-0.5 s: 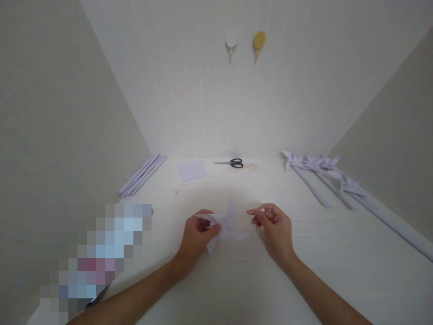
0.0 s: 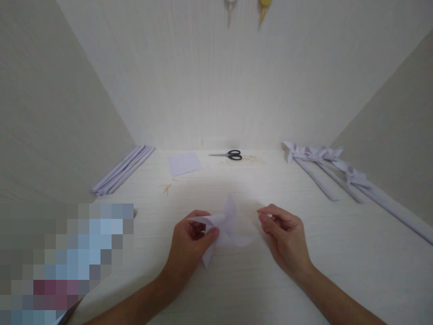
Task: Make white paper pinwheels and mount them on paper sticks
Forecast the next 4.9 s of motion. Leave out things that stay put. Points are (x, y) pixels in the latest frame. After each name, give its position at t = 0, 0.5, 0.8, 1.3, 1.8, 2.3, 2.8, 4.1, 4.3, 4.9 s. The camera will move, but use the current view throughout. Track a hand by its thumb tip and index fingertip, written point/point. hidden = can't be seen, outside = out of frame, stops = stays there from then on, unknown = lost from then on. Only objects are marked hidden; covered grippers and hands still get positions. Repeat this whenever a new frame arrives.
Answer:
small wooden cotton swab: (260, 213) (247, 221) (237, 240) (230, 238) (228, 238) stops
right hand: (259, 217)/(259, 213) (256, 228)/(249, 216) (251, 257)/(239, 243) (237, 243)/(238, 251) (234, 239)/(238, 251) (233, 235)/(239, 246) (232, 233)/(237, 244) (228, 236)/(236, 250) (227, 236)/(238, 253) (226, 235)/(236, 249)

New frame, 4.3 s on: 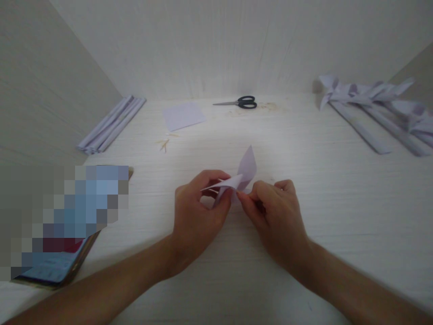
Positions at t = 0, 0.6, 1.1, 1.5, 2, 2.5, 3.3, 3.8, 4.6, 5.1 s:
right hand: (240, 192)/(253, 211) (238, 191)/(251, 207) (238, 191)/(251, 205) (240, 195)/(250, 213) (244, 200)/(239, 203) (243, 195)/(248, 210) (243, 189)/(243, 177) (243, 188)/(242, 179) (248, 190)/(244, 192) (247, 188)/(253, 199)

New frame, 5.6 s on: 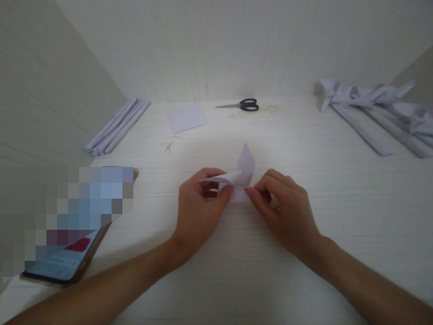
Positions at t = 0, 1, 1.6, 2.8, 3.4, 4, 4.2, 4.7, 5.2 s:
right hand: (249, 188)/(260, 202) (251, 186)/(261, 198) (249, 187)/(258, 200) (245, 189)/(252, 202) (247, 196)/(241, 202) (247, 195)/(253, 204) (249, 193)/(253, 203) (248, 192)/(251, 203) (245, 191)/(254, 201)

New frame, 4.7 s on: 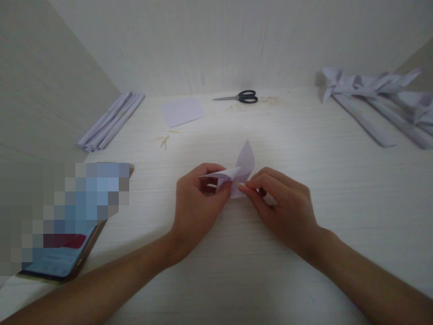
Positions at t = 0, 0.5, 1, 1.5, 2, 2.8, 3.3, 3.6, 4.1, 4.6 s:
right hand: (245, 186)/(249, 198) (242, 185)/(252, 195) (249, 180)/(255, 190) (246, 181)/(253, 189) (247, 179)/(253, 187) (245, 181)/(252, 187) (244, 185)/(254, 196) (245, 185)/(255, 197) (242, 186)/(253, 196) (243, 184)/(250, 193)

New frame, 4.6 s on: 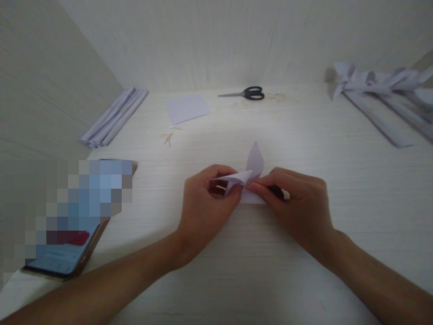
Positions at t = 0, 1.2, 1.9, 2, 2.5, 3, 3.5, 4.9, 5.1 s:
white paper pinwheel head: (246, 181) (244, 176) (244, 176) (244, 176) (244, 177) (246, 177) (239, 172) (242, 176) (244, 177)
left hand: (241, 186)/(241, 178) (238, 181)/(236, 174) (239, 181)/(237, 174) (239, 182)/(237, 175) (241, 182)/(237, 174) (242, 183)/(238, 175) (237, 178)/(232, 171) (239, 180)/(234, 172) (239, 180)/(235, 173)
right hand: (251, 184)/(258, 193) (252, 183)/(264, 195) (253, 186)/(260, 199) (252, 186)/(260, 198) (251, 188)/(255, 199) (252, 189)/(268, 207) (254, 196)/(250, 202) (252, 187)/(256, 197) (248, 186)/(259, 198)

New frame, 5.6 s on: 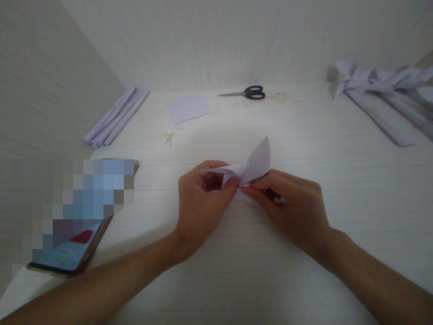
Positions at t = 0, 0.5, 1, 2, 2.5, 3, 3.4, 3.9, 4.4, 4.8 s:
right hand: (250, 188)/(253, 197) (253, 183)/(259, 192) (252, 184)/(258, 193) (252, 184)/(258, 194) (260, 186)/(248, 187) (254, 184)/(259, 189) (252, 183)/(264, 193) (251, 180)/(263, 193) (255, 186)/(248, 188) (255, 185)/(256, 185)

